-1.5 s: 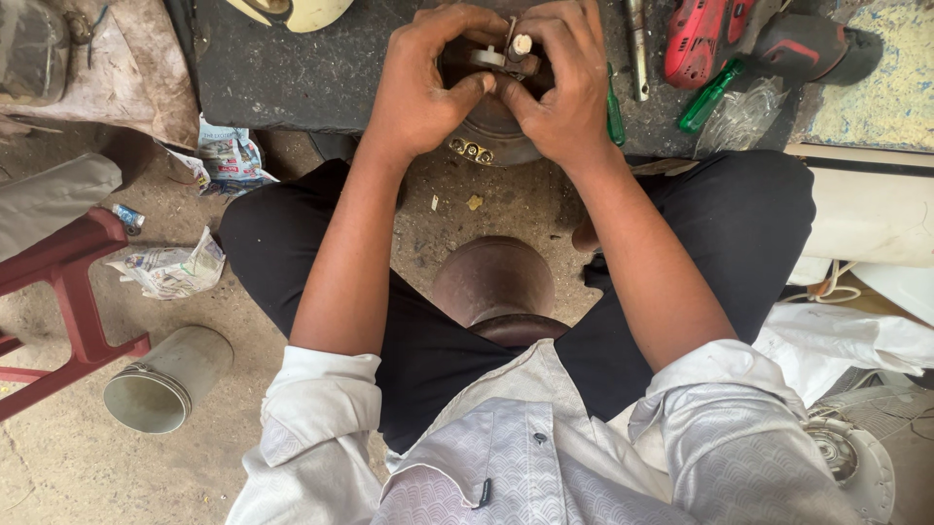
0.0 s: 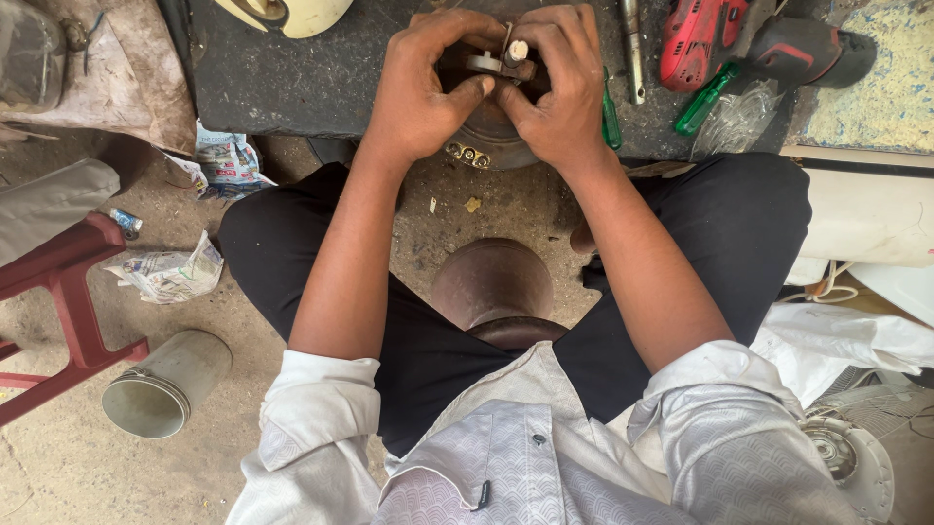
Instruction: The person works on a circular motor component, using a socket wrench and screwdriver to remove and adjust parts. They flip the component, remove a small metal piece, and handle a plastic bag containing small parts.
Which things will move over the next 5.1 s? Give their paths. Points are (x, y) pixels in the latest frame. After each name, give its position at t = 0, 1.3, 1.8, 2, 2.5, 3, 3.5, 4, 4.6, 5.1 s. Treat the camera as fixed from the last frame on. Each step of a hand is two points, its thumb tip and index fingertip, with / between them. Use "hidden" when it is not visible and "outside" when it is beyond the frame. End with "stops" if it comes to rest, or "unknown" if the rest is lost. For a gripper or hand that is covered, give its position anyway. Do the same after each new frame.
small metal shackle bracket: (496, 66) (483, 64) (477, 57) (481, 64) (486, 62) (480, 59) (478, 60) (477, 59) (481, 52) (486, 56)
left hand: (489, 80)/(501, 35) (457, 63)/(429, 16) (443, 53)/(418, 19) (443, 54)/(408, 8) (450, 51)/(423, 8) (450, 48)/(435, 13) (446, 50)/outside (446, 51)/(435, 9) (451, 46)/outside (461, 46)/outside
right hand: (495, 76)/(514, 49) (684, 219)/(769, 181) (646, 197)/(703, 165) (628, 183)/(680, 151) (615, 178)/(662, 151) (682, 222)/(738, 197) (898, 408)/outside outside (904, 500)/outside outside

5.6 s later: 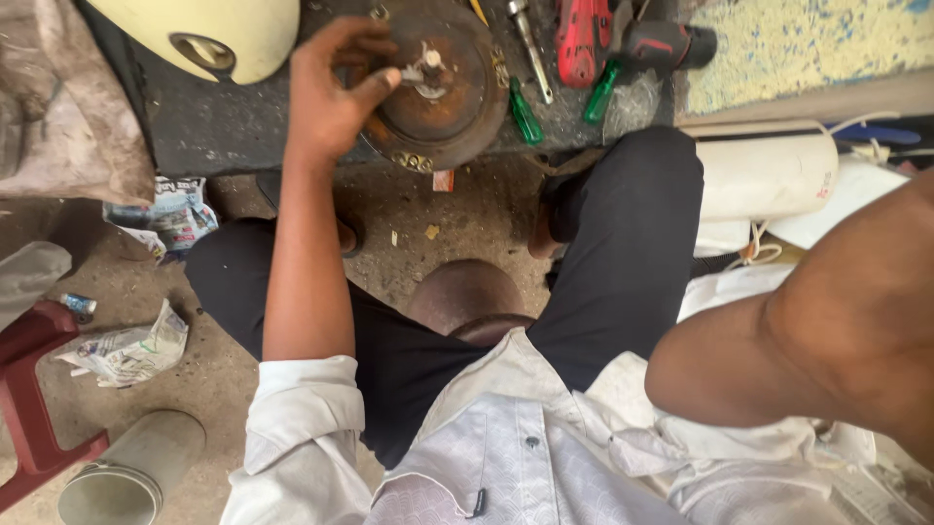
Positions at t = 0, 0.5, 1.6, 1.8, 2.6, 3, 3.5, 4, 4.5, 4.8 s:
small metal shackle bracket: (416, 74) (408, 62) (416, 63) (414, 66) (410, 80) (372, 49) (368, 25) stops
left hand: (395, 77)/(383, 31) (417, 91)/(387, 6) (425, 84)/(403, 31) (428, 85)/(409, 61) (424, 102)/(393, 102) (393, 60)/(364, 37) (350, 22)/(360, 5) (341, 22)/(347, 11) stops
right hand: (797, 275)/(839, 256) (496, 138)/(509, 107) (475, 145)/(490, 121) stops

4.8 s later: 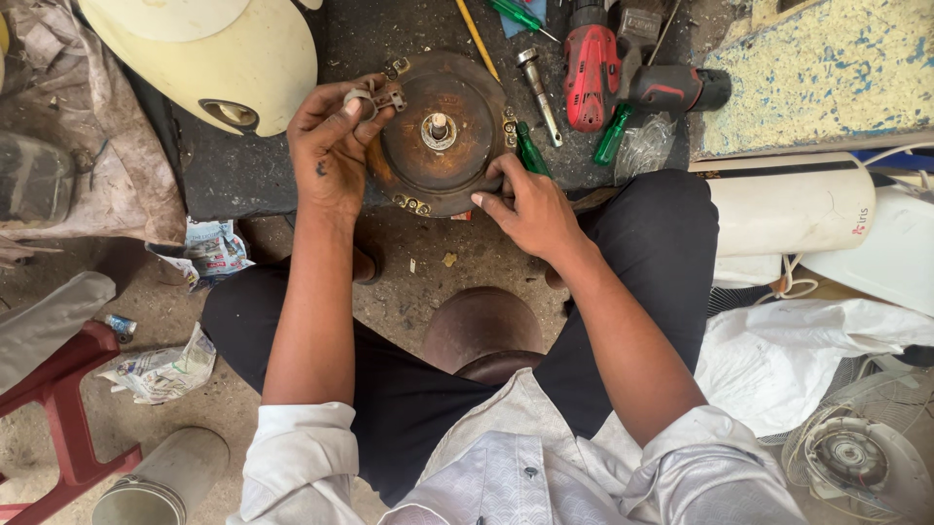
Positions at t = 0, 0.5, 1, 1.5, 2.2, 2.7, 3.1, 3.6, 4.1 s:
small metal shackle bracket: (372, 102) (368, 101) (331, 102) (345, 88) (425, 89) (445, 80) (432, 74) (475, 86) (441, 64)
plastic bag of white cable ties: hidden hidden hidden hidden (607, 53) (493, 33) (484, 41) (498, 32) (486, 37)
blue cloth: (522, 13) (522, 13) (522, 13) (522, 13) (430, 9) outside stops
left hand: (354, 100)/(358, 90) (351, 100)/(353, 88) (327, 104)/(339, 83) (333, 68)/(358, 53) (457, 58)/(459, 35) (472, 53)/(470, 38) (446, 39)/(452, 37) (482, 86)/(488, 42) (452, 49)/(441, 16)
right hand: (478, 199)/(495, 178) (477, 199)/(495, 177) (512, 56)/(520, 48) unknown

